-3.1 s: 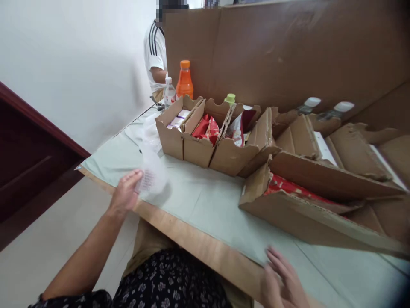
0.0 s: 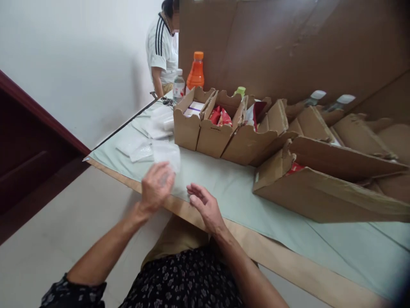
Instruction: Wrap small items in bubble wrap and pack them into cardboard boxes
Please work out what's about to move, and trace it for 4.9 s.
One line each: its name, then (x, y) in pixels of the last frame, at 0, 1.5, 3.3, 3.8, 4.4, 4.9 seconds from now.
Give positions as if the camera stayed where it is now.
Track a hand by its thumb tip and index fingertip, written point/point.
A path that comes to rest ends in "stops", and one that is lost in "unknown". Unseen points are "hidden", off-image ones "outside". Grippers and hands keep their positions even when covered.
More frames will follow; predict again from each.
bubble wrap sheet: (167, 159) (255, 231) (251, 271) (276, 284) (240, 235) (233, 235)
left hand: (175, 173)/(176, 170) (237, 211)/(246, 197) (229, 238)/(219, 239) (245, 240)/(232, 239) (230, 207)/(224, 209) (224, 207)/(219, 211)
right hand: (192, 193)/(189, 185) (281, 235)/(273, 222) (318, 278)/(291, 264) outside/(282, 258) (280, 230)/(264, 219) (265, 245)/(251, 232)

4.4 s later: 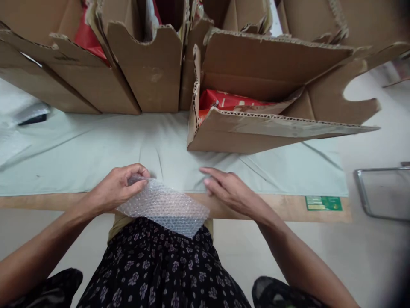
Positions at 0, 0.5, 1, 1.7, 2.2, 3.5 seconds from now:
bubble wrap sheet: (164, 206) (158, 208) (176, 199) (189, 181) (178, 188) (155, 168)
left hand: (148, 181)/(147, 183) (144, 182)/(143, 186) (145, 174)/(144, 175) (168, 197)/(174, 172) (141, 170)/(142, 168) (154, 197)/(152, 178)
right hand: (207, 180)/(198, 171) (192, 202)/(184, 191) (211, 192)/(205, 184) (233, 192)/(226, 178) (211, 187)/(210, 179) (175, 188)/(163, 186)

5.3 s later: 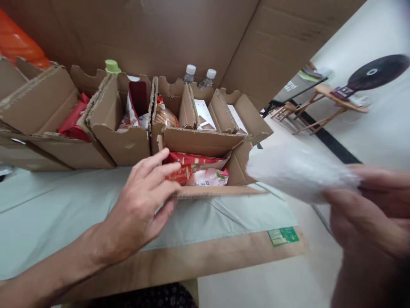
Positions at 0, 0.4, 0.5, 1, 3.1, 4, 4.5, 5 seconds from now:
bubble wrap sheet: hidden (201, 175) (183, 179) (179, 179) hidden hidden hidden hidden
cardboard box with red and pink snack packets: (208, 167) (207, 171) (205, 172) (205, 164) hidden (266, 129) stops
cardboard box with white carton: (242, 118) (242, 118) (242, 118) (242, 118) (242, 118) (242, 118) (252, 142) (292, 248)
left hand: (169, 198)/(181, 189) (166, 203)/(182, 202) (167, 201)/(181, 200) (159, 210)/(143, 168) (195, 220)/(197, 195) (194, 222)/(207, 207) (190, 216)/(194, 194) (212, 243)/(210, 199)

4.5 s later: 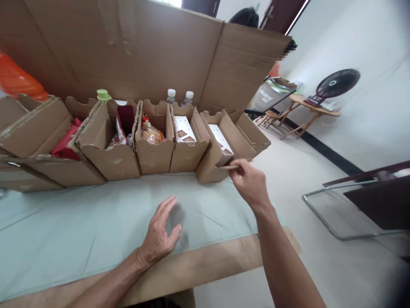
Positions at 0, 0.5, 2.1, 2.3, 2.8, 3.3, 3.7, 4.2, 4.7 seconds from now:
bubble wrap sheet: hidden hidden outside (54, 259) (136, 254) (127, 242) (128, 238) (125, 243) (94, 269)
cardboard box with white carton: (221, 150) (266, 244) (168, 174) stops
left hand: (176, 223)/(178, 200) (195, 247)/(190, 204) (3, 262)/(22, 251) (110, 279)/(118, 256) (58, 264)/(61, 243) (73, 227)/(83, 205) (105, 257)/(112, 234) (58, 247)/(57, 240) (84, 206)/(86, 186)
right hand: (231, 169)/(229, 167) (316, 298)/(338, 268) (148, 249)/(152, 224) (117, 254)/(132, 221) (184, 252)/(188, 241) (190, 282)/(189, 263) (142, 259)/(137, 244) (172, 226)/(175, 224) outside/(112, 302)

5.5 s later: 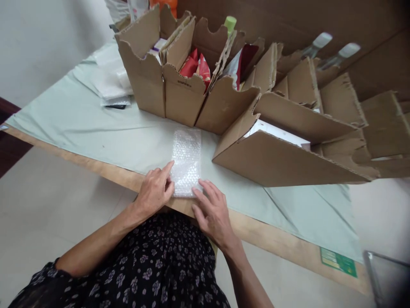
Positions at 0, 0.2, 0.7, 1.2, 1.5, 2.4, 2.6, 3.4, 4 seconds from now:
bubble wrap sheet: (186, 164) (187, 166) (186, 167) (186, 171) (186, 181) (225, 213) (285, 219) (353, 158) outside
cardboard box with white carton: (288, 147) (288, 147) (288, 147) (288, 147) (288, 147) (288, 147) (288, 147) (303, 151) (299, 153)
left hand: (169, 180)/(175, 162) (173, 191)/(175, 171) (174, 183)/(177, 173) (175, 176)/(179, 168) (176, 186)/(180, 177) (208, 201)/(206, 185) (228, 200)/(236, 179) (252, 167)/(271, 127) (248, 169)/(255, 124)
right hand: (198, 203)/(190, 191) (197, 199)/(185, 194) (194, 196)/(189, 189) (193, 190)/(191, 180) (194, 190)/(190, 182) (218, 225)/(219, 196) (276, 227)/(271, 213) (333, 155)/(326, 156) (392, 164)/(385, 155)

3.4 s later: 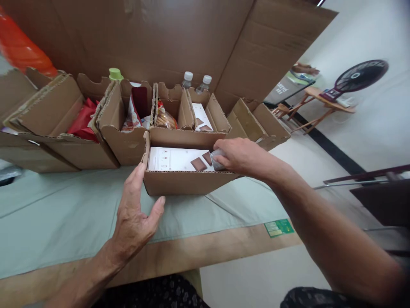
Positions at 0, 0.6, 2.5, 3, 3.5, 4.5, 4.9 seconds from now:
bubble wrap sheet: (218, 159) (279, 160) (279, 160) (279, 160) (279, 160) (279, 160) hidden
cardboard box with white carton: (191, 164) (188, 166) (234, 180) (239, 171) (249, 158) (233, 132) (233, 132)
cardboard box with white carton: (206, 114) (206, 114) (206, 114) (206, 114) (206, 114) (202, 128) (239, 198)
left hand: (161, 196)/(143, 163) (157, 199)/(132, 163) (235, 280)/(249, 236) (250, 262)/(255, 223) (249, 229)/(259, 204) (151, 239)/(156, 228) (159, 237)/(165, 220)
right hand: (218, 155)/(217, 156) (237, 155)/(234, 149) (271, 160)/(252, 153) (278, 159)/(250, 148) unknown

